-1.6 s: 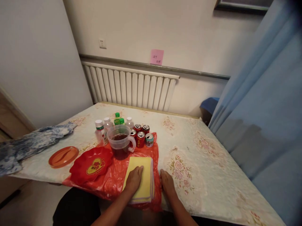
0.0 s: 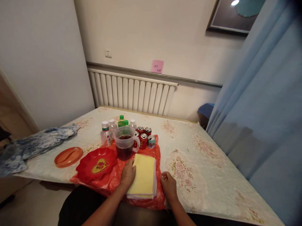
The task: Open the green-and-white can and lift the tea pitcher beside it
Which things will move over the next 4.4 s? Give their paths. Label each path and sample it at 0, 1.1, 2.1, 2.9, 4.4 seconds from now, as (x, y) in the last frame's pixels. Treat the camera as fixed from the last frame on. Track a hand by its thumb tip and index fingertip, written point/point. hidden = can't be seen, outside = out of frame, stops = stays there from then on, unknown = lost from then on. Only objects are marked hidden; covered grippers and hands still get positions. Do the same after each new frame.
left hand: (133, 167)/(135, 162) (148, 172)/(149, 163) stops
right hand: (163, 178)/(162, 176) (155, 172)/(152, 164) (153, 173)/(149, 166) (153, 173)/(149, 166) unknown

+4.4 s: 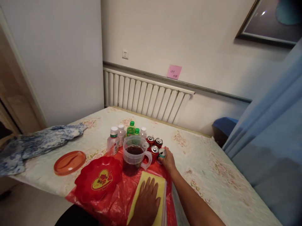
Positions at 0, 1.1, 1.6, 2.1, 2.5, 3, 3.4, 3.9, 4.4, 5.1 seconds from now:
green-and-white drink can: hidden (170, 188) (174, 204) (174, 207) (174, 206) (165, 196) (165, 197) (165, 196) (165, 185) (164, 187)
left hand: (156, 198)/(158, 184) (157, 197)/(159, 184) (159, 197)/(159, 185) (157, 193)/(157, 183) (153, 188)/(150, 175) (153, 189)/(152, 176) (152, 192)/(152, 179) (151, 195)/(151, 181) stops

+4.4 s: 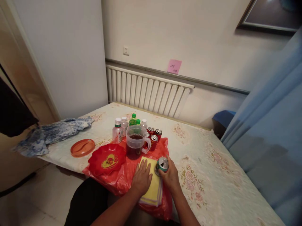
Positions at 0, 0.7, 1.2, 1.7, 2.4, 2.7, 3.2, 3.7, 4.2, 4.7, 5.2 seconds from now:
green-and-white drink can: (162, 166) (161, 168) (161, 168) (166, 171) (171, 181) stops
left hand: (150, 174)/(150, 164) (150, 174)/(150, 164) (149, 175)/(150, 164) (150, 174)/(151, 164) (155, 172)/(157, 163) (161, 172)/(163, 163) (162, 174)/(164, 165) (153, 169)/(153, 160) (153, 169)/(149, 159) stops
right hand: (162, 169)/(166, 155) (161, 170)/(164, 157) (161, 170)/(164, 158) (167, 175)/(172, 160) (171, 186)/(176, 170) (172, 189)/(176, 173) stops

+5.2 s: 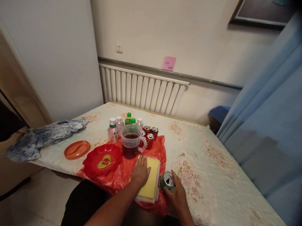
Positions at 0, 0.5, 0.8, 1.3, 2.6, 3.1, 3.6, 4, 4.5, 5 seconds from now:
green-and-white drink can: (167, 181) (167, 180) (167, 181) (167, 180) (132, 181) (106, 141) (109, 141) stops
left hand: (149, 167)/(146, 158) (149, 167)/(148, 158) (155, 168)/(154, 159) (157, 171)/(160, 163) (131, 193)/(132, 170) (110, 144)/(103, 138) (112, 144)/(106, 137) (114, 145)/(109, 137) (110, 145)/(106, 136) (111, 146)/(108, 137)
right hand: (167, 185)/(171, 172) (167, 186)/(171, 171) (167, 186)/(171, 171) (167, 186)/(171, 171) (151, 185)/(154, 166) (140, 177)/(143, 179) (142, 158)/(145, 159) (141, 138)/(138, 146) (137, 135)/(139, 143) (139, 127)/(142, 136)

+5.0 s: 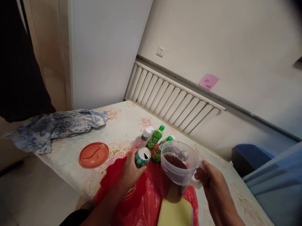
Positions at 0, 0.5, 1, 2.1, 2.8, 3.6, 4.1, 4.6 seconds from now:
clear plastic tea pitcher: (177, 172) (176, 176) (175, 177) stops
right hand: (202, 161)/(205, 176) (197, 159)/(203, 175) (191, 157)/(199, 173) (186, 157)/(194, 172) (185, 157)/(194, 171) stops

